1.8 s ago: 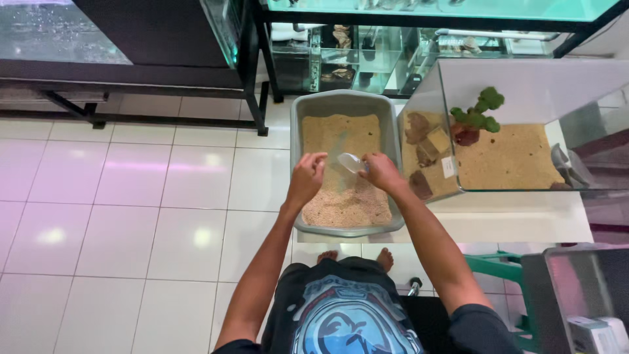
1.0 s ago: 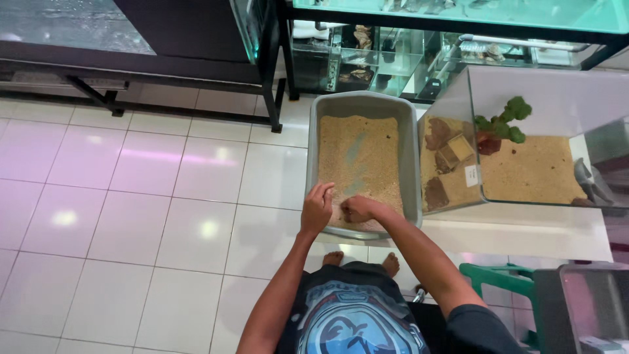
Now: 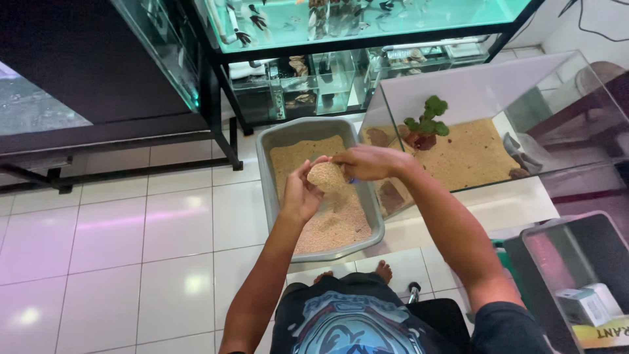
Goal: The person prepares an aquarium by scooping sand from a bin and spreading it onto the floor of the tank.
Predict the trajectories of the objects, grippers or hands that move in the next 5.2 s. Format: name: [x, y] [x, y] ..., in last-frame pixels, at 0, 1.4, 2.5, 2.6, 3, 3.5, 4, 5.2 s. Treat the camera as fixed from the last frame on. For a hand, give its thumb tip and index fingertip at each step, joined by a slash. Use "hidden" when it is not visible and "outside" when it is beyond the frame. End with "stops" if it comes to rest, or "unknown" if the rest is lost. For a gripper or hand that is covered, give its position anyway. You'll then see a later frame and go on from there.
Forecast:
clear plastic scoop with blue handle: [328, 177] [515, 132] [500, 140] [499, 142] [498, 143] [506, 120] [515, 100] [507, 98]
left hand: [309, 161]/[325, 156] [546, 122]/[526, 119] [510, 144]/[502, 135] [511, 143]/[502, 134] [507, 143]/[498, 137] [517, 143]/[505, 141] [503, 131]/[493, 126] [508, 71]/[495, 72]
right hand: [344, 169]/[343, 177] [529, 139]/[525, 146] [508, 144]/[504, 141] [512, 137]/[507, 134] [509, 137]/[503, 136] [513, 121]/[511, 122] [517, 98]/[518, 92] [505, 99]/[500, 88]

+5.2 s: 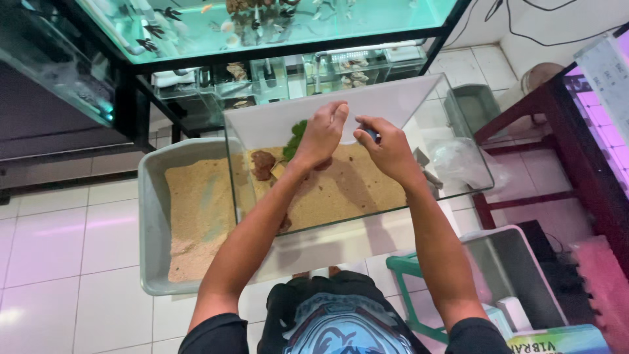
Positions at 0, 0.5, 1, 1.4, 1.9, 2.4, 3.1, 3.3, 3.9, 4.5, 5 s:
clear plastic scoop with blue handle: [360, 129] [215, 162] [147, 208] [155, 226] [175, 216] [193, 212] [206, 263] [212, 262] [180, 225] [155, 179] [227, 148]
left hand: [347, 105]/[348, 102] [200, 135]/[210, 134] [117, 196]/[130, 186] [118, 224]/[131, 212] [141, 217]/[150, 209] [156, 215]/[166, 210] [157, 217]/[171, 211] [159, 217]/[173, 211] [138, 198]/[165, 192] [146, 160]/[165, 150] [216, 121]/[239, 115]
right hand: [355, 131]/[356, 118] [223, 172]/[218, 148] [154, 216]/[148, 193] [161, 232]/[157, 214] [184, 219]/[175, 207] [202, 220]/[198, 206] [202, 272]/[203, 266] [203, 267]/[207, 268] [191, 220]/[193, 224] [167, 169]/[176, 183] [242, 141]/[238, 149]

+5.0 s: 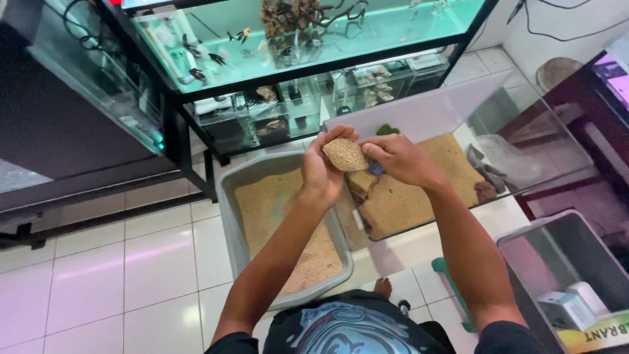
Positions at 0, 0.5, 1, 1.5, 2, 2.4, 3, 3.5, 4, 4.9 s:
clear plastic scoop with blue handle: [347, 155] [438, 135] [478, 127] [486, 125] [485, 128] [487, 136] [495, 132] [483, 120] [478, 129] [499, 144]
left hand: [322, 133]/[342, 126] [417, 107]/[431, 107] [458, 113]/[450, 112] [475, 134]/[471, 118] [462, 136]/[460, 128] [466, 138]/[462, 134] [465, 133]/[457, 131] [463, 126]/[453, 124] [464, 122]/[456, 123] [468, 130]/[459, 128]
right hand: [365, 146]/[355, 155] [461, 125]/[443, 129] [499, 121]/[480, 121] [503, 131]/[494, 116] [492, 148]/[495, 140] [488, 159]/[495, 151] [493, 157]/[499, 154] [476, 137]/[482, 136] [472, 143]/[481, 147] [488, 164]/[506, 163]

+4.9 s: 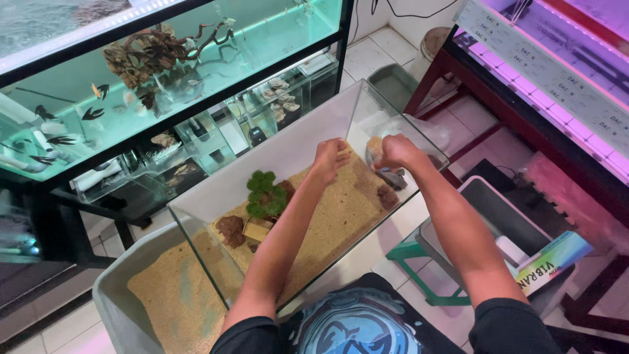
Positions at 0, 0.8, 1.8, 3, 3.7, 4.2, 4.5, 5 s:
clear plastic scoop with blue handle: [374, 149] [370, 142] [373, 153] [219, 219] [164, 258] [187, 291] [232, 297] [237, 332]
left hand: [343, 143]/[340, 139] [343, 144]/[341, 141] [344, 145]/[345, 146] [207, 196]/[215, 186] [143, 250]/[157, 243] [190, 294]/[198, 292] [200, 333]/[207, 329] [179, 351]/[188, 335]
right hand: [371, 171]/[387, 165] [371, 164]/[383, 159] [372, 154]/[377, 154] [229, 243]/[236, 207] [185, 272]/[175, 245] [204, 286]/[199, 285] [241, 294]/[240, 292] [242, 342]/[236, 340]

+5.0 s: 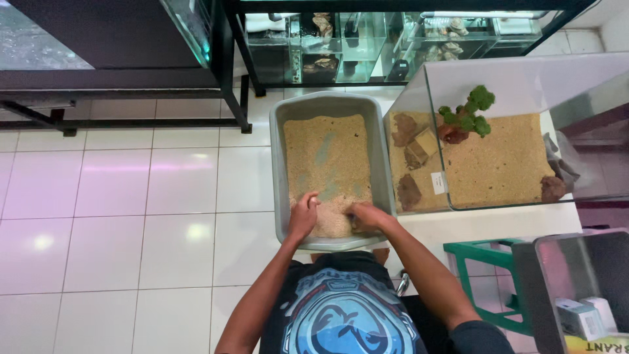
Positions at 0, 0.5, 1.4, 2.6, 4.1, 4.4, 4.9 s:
clear plastic scoop with blue handle: [351, 216] [332, 210] [375, 132] [599, 99] [562, 94] [564, 95] [573, 97]
left hand: [312, 199]/[318, 193] [304, 178]/[315, 174] [343, 108]/[367, 99] [616, 78]/[584, 86] [579, 78]/[566, 79] stops
right hand: [353, 226]/[346, 222] [343, 215]/[335, 203] [398, 146]/[389, 127] [617, 109]/[608, 104] [581, 97]/[572, 103] [582, 100]/[573, 105] [589, 98]/[583, 109]

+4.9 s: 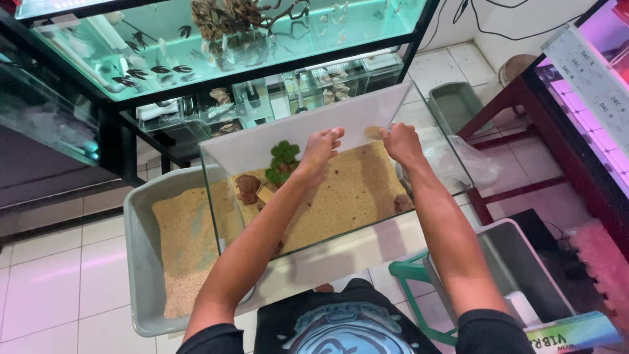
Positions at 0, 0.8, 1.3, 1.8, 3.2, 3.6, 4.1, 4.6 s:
clear plastic scoop with blue handle: [374, 132] [352, 142] [345, 139] [359, 121] [156, 208] [199, 244] [205, 289] [192, 287]
left hand: [338, 130]/[343, 129] [338, 131]/[343, 130] [336, 131]/[341, 130] [334, 128]/[337, 125] [136, 184]/[150, 176] [159, 251]/[164, 239] [153, 279]/[159, 266] [145, 276]/[156, 263]
right hand: [382, 131]/[389, 138] [356, 141]/[362, 137] [354, 148]/[349, 131] [380, 134]/[367, 129] [161, 220]/[164, 195] [211, 256]/[208, 239] [203, 303]/[206, 295] [196, 280]/[199, 285]

